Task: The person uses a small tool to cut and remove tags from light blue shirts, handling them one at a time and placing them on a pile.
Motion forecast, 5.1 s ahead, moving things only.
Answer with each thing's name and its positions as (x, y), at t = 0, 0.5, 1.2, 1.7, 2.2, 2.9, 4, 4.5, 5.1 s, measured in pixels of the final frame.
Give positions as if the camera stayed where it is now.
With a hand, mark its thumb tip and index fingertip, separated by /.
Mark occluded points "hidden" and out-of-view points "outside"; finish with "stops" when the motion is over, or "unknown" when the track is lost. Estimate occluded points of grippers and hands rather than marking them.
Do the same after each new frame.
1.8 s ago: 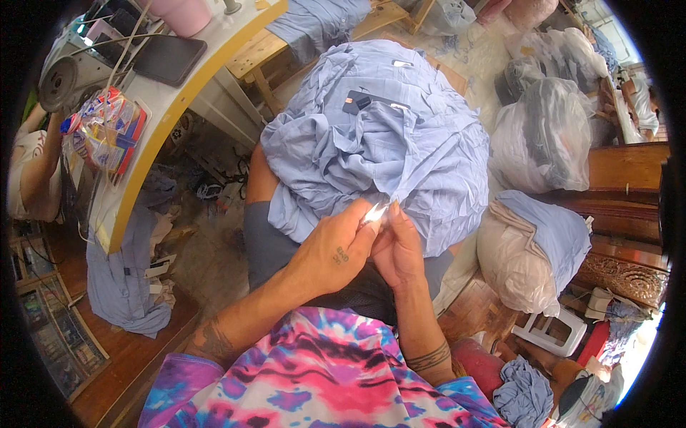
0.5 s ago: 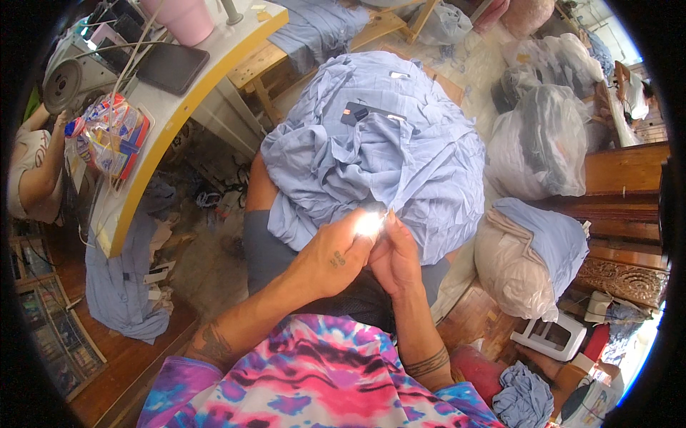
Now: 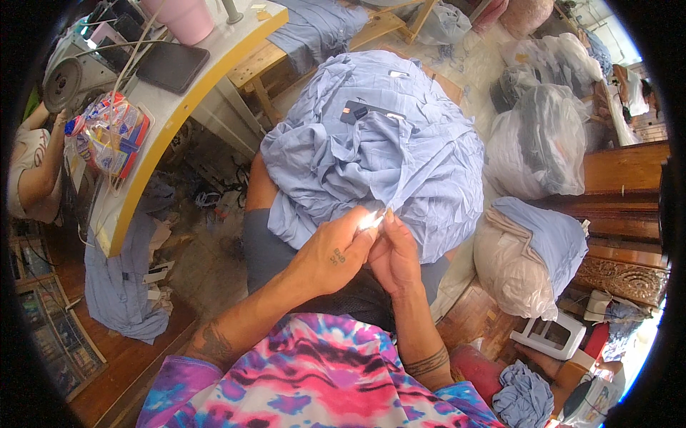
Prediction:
small red-handled thread snips: (371, 221) (370, 221) (369, 220) (362, 219) (357, 217) (359, 232) (362, 234) (360, 247) (361, 242)
light blue shirt with dark tag: (359, 173) (360, 173) (360, 172) (358, 173) (352, 170) (365, 157) (365, 161) (365, 162) (361, 169)
left hand: (372, 229)/(366, 235) (373, 229)/(362, 236) (373, 229)/(365, 226) (372, 227)/(371, 231) (372, 227)/(366, 228) (364, 210)/(374, 226) (364, 213)/(385, 229) (367, 221)/(385, 236) (362, 215)/(380, 237)

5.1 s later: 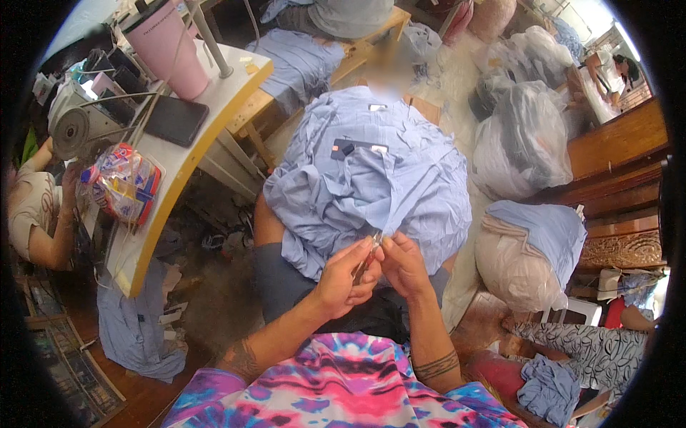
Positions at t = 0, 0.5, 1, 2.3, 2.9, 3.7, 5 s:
small red-handled thread snips: (364, 263) (366, 266) (365, 259) (380, 245) (351, 252) (358, 244) (371, 241)
light blue shirt with dark tag: (356, 200) (357, 201) (359, 198) (366, 197) (372, 191) (388, 190) (363, 196)
left hand: (362, 239)/(380, 256) (365, 242)/(381, 257) (364, 239)/(381, 233) (378, 245)/(382, 235) (361, 229)/(371, 232) (358, 216)/(374, 237) (376, 249)/(380, 253)
right hand: (387, 237)/(378, 236) (385, 243)/(379, 241) (387, 242)/(381, 243) (398, 234)/(387, 236) (378, 222)/(370, 230) (381, 221)/(363, 225) (393, 232)/(377, 237)

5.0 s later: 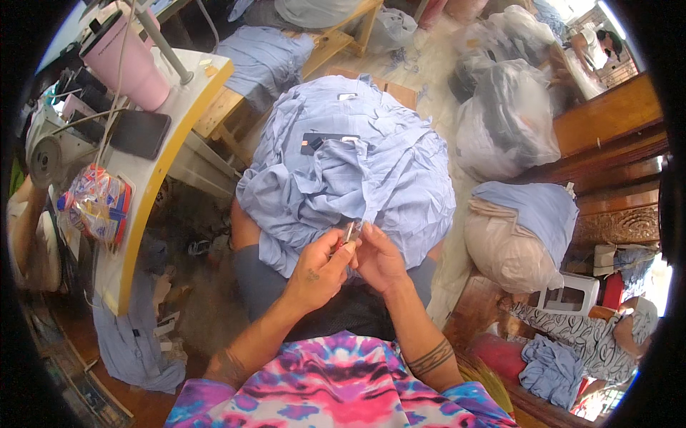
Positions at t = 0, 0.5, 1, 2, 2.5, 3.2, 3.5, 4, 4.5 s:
small red-handled thread snips: (346, 236) (343, 241) (348, 240) (329, 239) (350, 249) stops
left hand: (352, 246)/(357, 248) (348, 248)/(348, 246) (350, 246)/(346, 249) (337, 243)/(341, 240) (350, 256)/(355, 249) (346, 261)/(341, 256) stops
right hand: (370, 225)/(353, 231) (366, 230)/(359, 234) (365, 235)/(359, 236) (372, 224)/(362, 231) (380, 232)/(368, 236) (368, 233)/(355, 235) stops

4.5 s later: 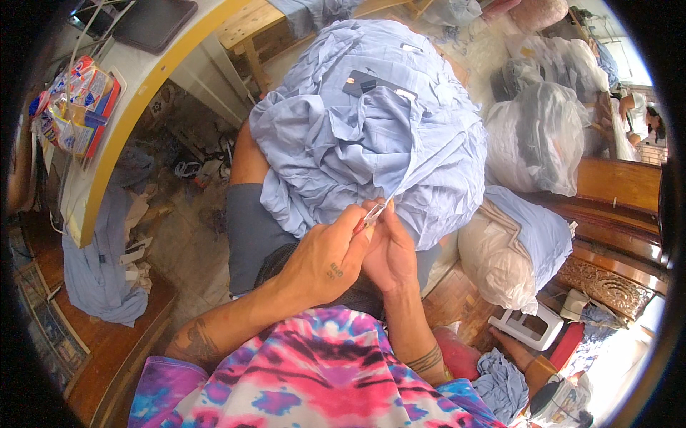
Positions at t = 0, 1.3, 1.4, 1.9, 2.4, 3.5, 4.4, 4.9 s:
small red-handled thread snips: (370, 216) (371, 207) (373, 207) (367, 205) (375, 214) (382, 214) (388, 215) (384, 222)
light blue shirt with dark tag: (358, 150) (381, 145) (383, 145) (392, 149) (390, 150) (372, 152) stops
left hand: (367, 231)/(362, 223) (372, 219)/(364, 217) (372, 218)/(363, 216) (369, 216)/(364, 213) (370, 210)/(379, 220) (378, 223)/(391, 230) (387, 223)/(387, 232) (391, 235)/(383, 222)
right hand: (393, 207)/(378, 204) (392, 206)/(380, 208) (390, 207)/(379, 207) (392, 205)/(381, 204) (410, 207)/(400, 209) (403, 211)/(396, 202) (400, 208)/(386, 201) (397, 210)/(385, 200)

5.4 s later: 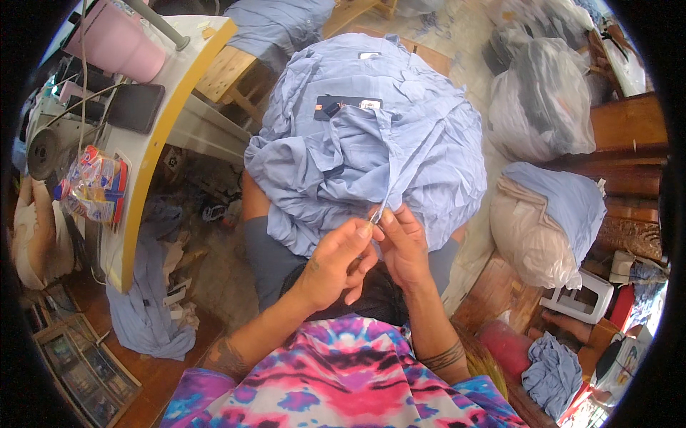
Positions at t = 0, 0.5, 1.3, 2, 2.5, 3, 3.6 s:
small red-handled thread snips: (371, 219) (361, 218) (332, 219) (407, 184) (383, 190) (390, 214) (391, 207)
light blue shirt with dark tag: (352, 165) (356, 166) (356, 172) (380, 154) (394, 148) (379, 156) (375, 156)
left hand: (362, 226)/(380, 240) (353, 219)/(370, 227) (363, 221)/(364, 212) (430, 201)/(418, 200) (407, 206)/(408, 171) (398, 227)/(398, 187) (397, 223)/(397, 190)
right hand: (388, 213)/(378, 207) (387, 218)/(377, 216) (380, 218)/(401, 202) (441, 224)/(430, 208) (435, 210)/(423, 197) (431, 209)/(416, 196) (427, 207)/(411, 193)

